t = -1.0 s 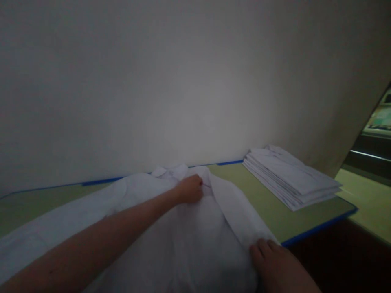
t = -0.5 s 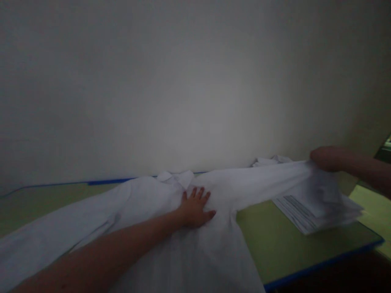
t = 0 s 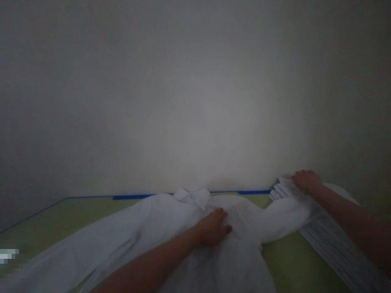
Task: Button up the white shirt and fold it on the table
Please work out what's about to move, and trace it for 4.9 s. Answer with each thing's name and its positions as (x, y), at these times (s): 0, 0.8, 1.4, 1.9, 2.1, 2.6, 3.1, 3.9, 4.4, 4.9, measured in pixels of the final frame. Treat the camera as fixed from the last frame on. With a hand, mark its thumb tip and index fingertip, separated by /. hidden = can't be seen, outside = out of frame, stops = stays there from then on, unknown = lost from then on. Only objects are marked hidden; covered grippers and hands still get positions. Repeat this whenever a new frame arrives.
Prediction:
white long-sleeved shirt: (199, 265) (197, 292) (197, 277) (197, 269) (198, 268) (196, 273) (197, 274) stops
left hand: (230, 228)/(227, 215) outside/(173, 257) (192, 211)/(194, 208) (197, 202)/(197, 205) (199, 203)/(199, 206) (199, 204)/(200, 204) (199, 205)/(199, 206) (197, 209)/(198, 211) (198, 208)/(199, 213) (198, 208)/(198, 209)

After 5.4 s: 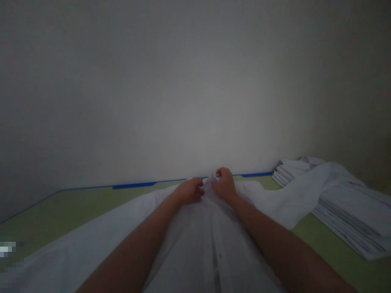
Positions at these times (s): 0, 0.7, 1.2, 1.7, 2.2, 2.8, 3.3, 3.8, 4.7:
white long-sleeved shirt: (206, 252) (205, 243) (203, 239) (202, 247) (204, 254) (208, 257) stops
left hand: (203, 193)/(203, 189) (191, 184)/(191, 185) (196, 186)/(191, 182) (189, 183)/(188, 178) (200, 201)/(200, 202) (203, 201)/(204, 203) (205, 199)/(206, 204) (203, 199)/(205, 201) (203, 199)/(204, 198)
right hand: (215, 184)/(212, 176) (212, 187)/(211, 184) (207, 184)/(212, 179) (209, 188)/(212, 186) (204, 203)/(210, 199) (211, 198)/(212, 201) (208, 198)/(209, 201) stops

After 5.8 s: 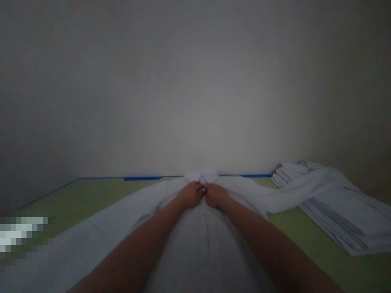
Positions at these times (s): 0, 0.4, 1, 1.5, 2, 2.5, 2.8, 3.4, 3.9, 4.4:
left hand: (205, 192)/(206, 188) (200, 212)/(200, 214) (203, 216)/(206, 219) (205, 214)/(207, 220) (204, 214)/(206, 217) (208, 212)/(206, 214) (204, 215)/(205, 214) (204, 217)/(208, 218) (206, 209)/(209, 206) (202, 266)/(205, 271)
right hand: (207, 193)/(206, 190) (204, 218)/(212, 214) (214, 220)/(215, 218) (213, 208)/(214, 213) (211, 215)/(209, 220) (210, 217)/(207, 217) (210, 216)/(209, 217) (212, 219)/(214, 219) (208, 208)/(205, 204) (209, 278)/(223, 264)

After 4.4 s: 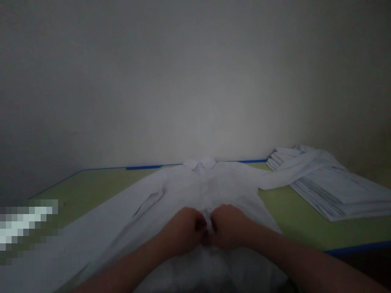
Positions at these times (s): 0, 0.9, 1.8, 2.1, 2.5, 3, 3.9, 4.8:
left hand: (200, 234)/(203, 239) (198, 230)/(202, 233) (201, 232)/(204, 228) (200, 232)/(202, 228) (201, 235)/(203, 230) (204, 231)/(202, 226) (204, 245)/(210, 214) (204, 232)/(206, 238)
right hand: (206, 243)/(218, 233) (212, 222)/(214, 220) (216, 229)/(214, 234) (215, 234)/(214, 242) (215, 236)/(213, 240) (213, 239)/(209, 227) (224, 243)/(213, 220) (205, 248)/(221, 233)

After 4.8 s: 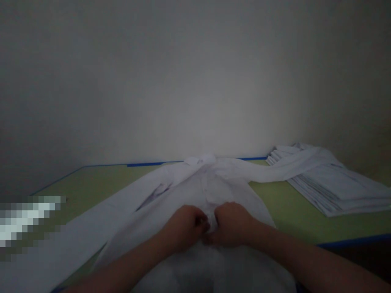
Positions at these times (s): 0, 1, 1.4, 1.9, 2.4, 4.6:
white long-sleeved shirt: (206, 211) (209, 214) (209, 214) (208, 214) (208, 212) (197, 219)
left hand: (206, 226)/(207, 232) (212, 234)/(216, 239) (211, 238)/(215, 237) (212, 237)/(209, 242) (206, 242)/(210, 234) (161, 144)/(157, 126)
right hand: (206, 241)/(221, 227) (223, 229)/(229, 240) (222, 239)/(220, 246) (223, 250)/(214, 250) (221, 241)/(220, 245) (210, 166)/(203, 169)

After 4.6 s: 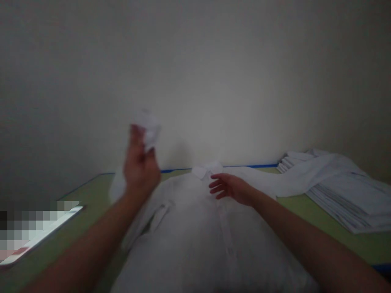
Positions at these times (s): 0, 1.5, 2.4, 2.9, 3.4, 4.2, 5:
white long-sleeved shirt: (211, 232) (219, 213) (221, 212) (222, 211) (222, 212) stops
left hand: (174, 155)/(170, 137) (218, 174)/(219, 176) (226, 175)/(227, 174) (227, 172)/(227, 169) (228, 173)/(230, 174) (229, 179)/(227, 183) (227, 178)/(226, 180)
right hand: (221, 176)/(213, 178) (231, 194)/(226, 190) (228, 180)/(228, 174) (230, 178)/(230, 168) (233, 175)/(233, 167) (232, 178)/(228, 169) (229, 180)/(231, 180)

